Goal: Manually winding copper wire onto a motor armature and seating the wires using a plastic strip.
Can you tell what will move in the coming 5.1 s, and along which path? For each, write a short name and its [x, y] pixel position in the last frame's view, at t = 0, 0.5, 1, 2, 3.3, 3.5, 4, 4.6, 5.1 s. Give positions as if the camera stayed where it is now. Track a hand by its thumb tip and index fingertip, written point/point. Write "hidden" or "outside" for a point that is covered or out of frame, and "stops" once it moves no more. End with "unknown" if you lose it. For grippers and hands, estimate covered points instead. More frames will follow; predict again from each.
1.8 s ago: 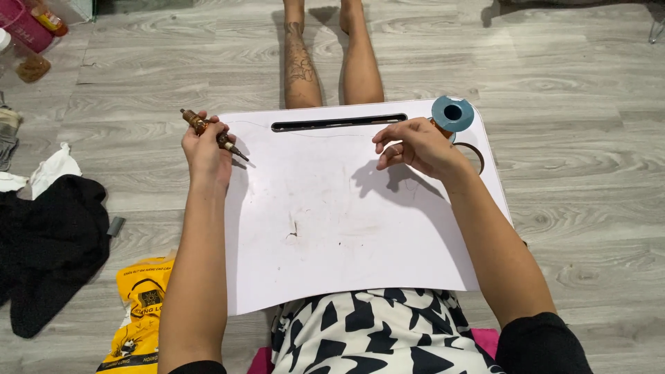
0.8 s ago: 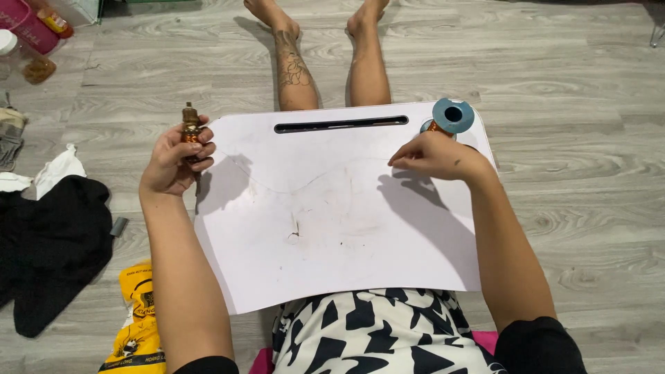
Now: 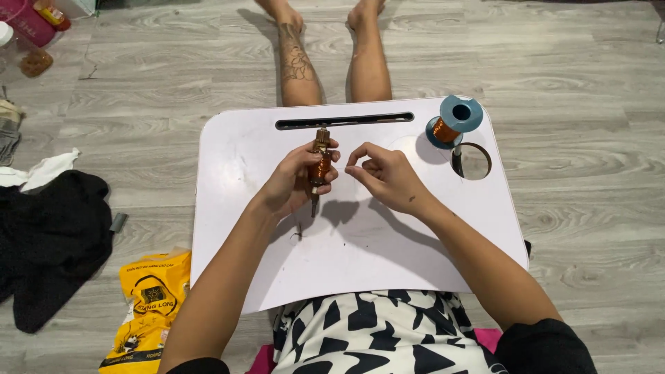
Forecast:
copper-wound motor armature: [320, 167] [329, 172] [346, 175] [352, 174] [338, 130] [350, 153] [348, 144] [349, 146] [346, 156]
left hand: [323, 158]/[336, 143] [327, 157]/[339, 144] [337, 163]/[340, 159] [343, 179]/[339, 165] [329, 133]/[321, 125] [343, 158]/[337, 144] [340, 146]/[335, 136] [343, 138]/[340, 132] [339, 141]/[340, 131]
right hand: [352, 168]/[349, 167] [368, 152]/[364, 151] [376, 142]/[373, 140] [369, 148]/[363, 150] [360, 166]/[356, 168] [377, 143]/[366, 142] [363, 161]/[361, 164] [363, 155]/[361, 153] [361, 147]/[358, 150]

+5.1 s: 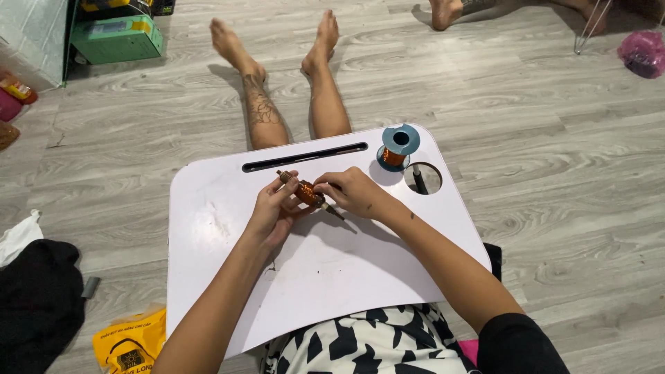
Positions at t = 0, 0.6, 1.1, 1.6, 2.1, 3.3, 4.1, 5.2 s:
copper-wound motor armature: [306, 193] [298, 193] [297, 196] [297, 192] [291, 192] [298, 186] [297, 186] [292, 185]
right hand: [319, 184]/[317, 187] [311, 189]/[308, 189] [306, 195]/[308, 194] [305, 196]/[305, 194] [305, 196]/[306, 196] [306, 190]/[308, 192] [307, 191]/[307, 192] [304, 191]/[302, 192]

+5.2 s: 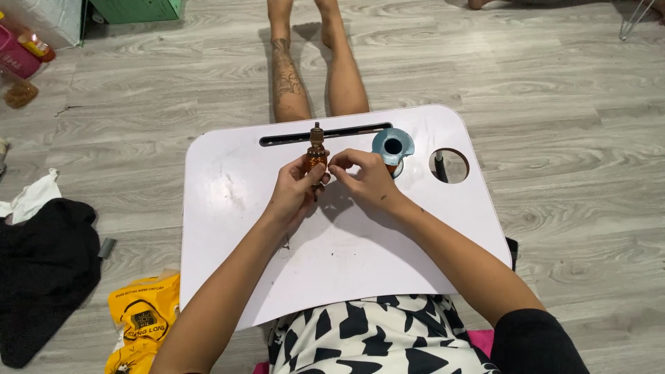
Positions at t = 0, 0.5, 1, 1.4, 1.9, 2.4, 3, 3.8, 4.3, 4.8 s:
copper-wound motor armature: [316, 162] [318, 159] [302, 159] [297, 160] [296, 158] [256, 147] [270, 150] [291, 156] [305, 169] [315, 170]
blue spool of copper wire: [390, 153] [390, 153] [390, 153] [385, 169] [390, 162] [388, 147] [441, 132] [442, 126] stops
left hand: [325, 165]/[329, 158] [312, 155]/[325, 153] [314, 162]/[316, 158] [310, 161]/[311, 161] [312, 159]/[308, 166] [275, 149]/[270, 155] [74, 149]/[71, 154] [313, 152]/[306, 158] [322, 164]/[320, 171] [314, 154]/[318, 162]
right hand: [329, 169]/[327, 170] [332, 166]/[328, 166] [335, 171]/[330, 162] [379, 132]/[390, 150] [376, 143]/[395, 170] [370, 134]/[400, 154] [433, 104]/[457, 137] [343, 167]/[343, 139] [330, 172]/[328, 170] [342, 167]/[341, 167]

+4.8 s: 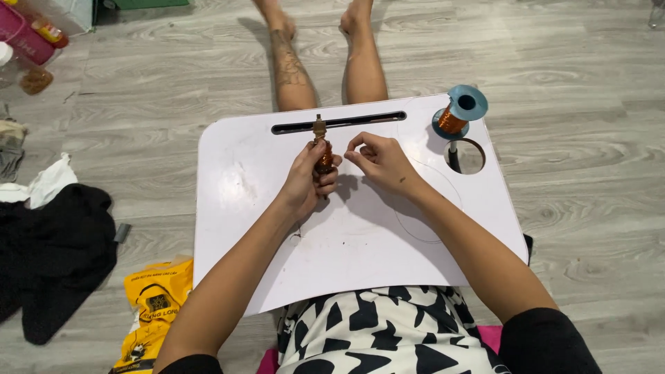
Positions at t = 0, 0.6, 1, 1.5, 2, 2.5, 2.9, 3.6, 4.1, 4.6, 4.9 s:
copper-wound motor armature: [322, 157] [327, 157] [328, 157] [337, 159] [330, 149] [343, 166] [348, 177] [326, 153] [349, 178] [330, 150] [336, 155]
left hand: [321, 140]/[325, 149] [318, 145]/[333, 144] [318, 149]/[330, 141] [326, 161]/[330, 142] [333, 153]/[326, 134] [347, 179]/[342, 156] [346, 191]/[345, 165] [328, 162]/[319, 141] [342, 190]/[341, 164] [333, 158]/[324, 138] [341, 164]/[332, 145]
right hand: [349, 154]/[348, 155] [349, 149]/[349, 151] [350, 145]/[345, 144] [347, 152]/[339, 154] [334, 173]/[334, 175] [352, 148]/[344, 146] [356, 148]/[346, 154] [342, 178]/[333, 172] [358, 152]/[349, 155] [341, 176]/[338, 177] [348, 170]/[340, 167]

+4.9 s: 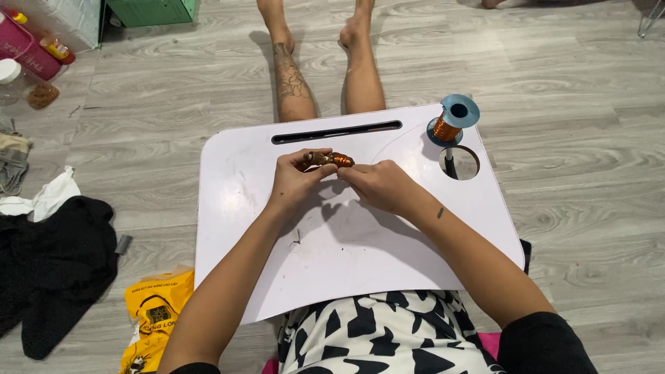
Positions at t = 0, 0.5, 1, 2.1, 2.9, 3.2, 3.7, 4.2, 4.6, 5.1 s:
copper-wound motor armature: [337, 161] [349, 183] [342, 178] [343, 175] [321, 170] [308, 169] [299, 164] [318, 173] [317, 170] [316, 163]
left hand: [342, 170]/[332, 151] [342, 192]/[340, 170] [333, 182]/[334, 160] [339, 183]/[336, 162] [309, 152]/[324, 139] [303, 147]/[317, 133] [300, 150]/[307, 125] [327, 169]/[328, 142] [324, 181]/[328, 142] [318, 165]/[322, 151]
right hand: [349, 176]/[340, 173] [356, 156]/[347, 158] [352, 160]/[343, 164] [355, 158]/[345, 157] [359, 147]/[351, 145] [357, 151]/[351, 150] [359, 157]/[350, 158] [339, 169]/[334, 165] [341, 166]/[341, 167] [342, 163]/[341, 167]

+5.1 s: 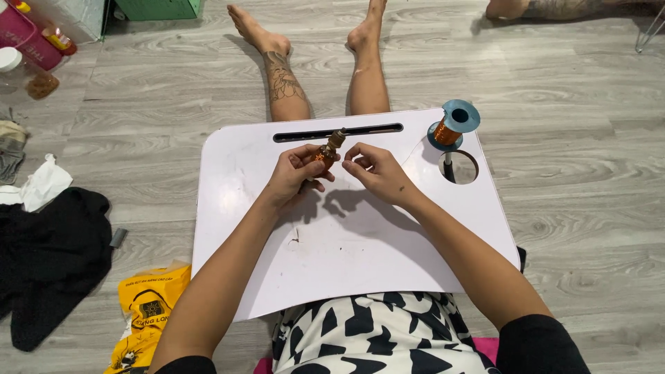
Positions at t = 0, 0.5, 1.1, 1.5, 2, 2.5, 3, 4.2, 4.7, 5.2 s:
copper-wound motor armature: [321, 161] [327, 174] [334, 181] [324, 165] [337, 206] [332, 167] [328, 187] [323, 184] [331, 201] [334, 172]
blue spool of copper wire: [453, 126] [453, 126] [453, 126] [447, 131] [434, 138] [431, 140] [411, 149] [389, 155] [382, 153] [388, 151]
left hand: [323, 163]/[327, 149] [325, 171]/[330, 161] [343, 181]/[337, 168] [326, 158]/[328, 152] [336, 201]/[339, 182] [332, 160]/[320, 155] [325, 178]/[323, 162] [327, 173]/[313, 181] [338, 199]/[337, 193] [341, 167]/[341, 169]
right hand: [347, 162]/[346, 165] [346, 171]/[346, 171] [351, 176]/[352, 175] [350, 171]/[350, 168] [350, 179]/[351, 178] [354, 172]/[353, 172] [350, 175]/[343, 170] [347, 181]/[342, 175] [343, 185]/[346, 182] [346, 181]/[345, 176]

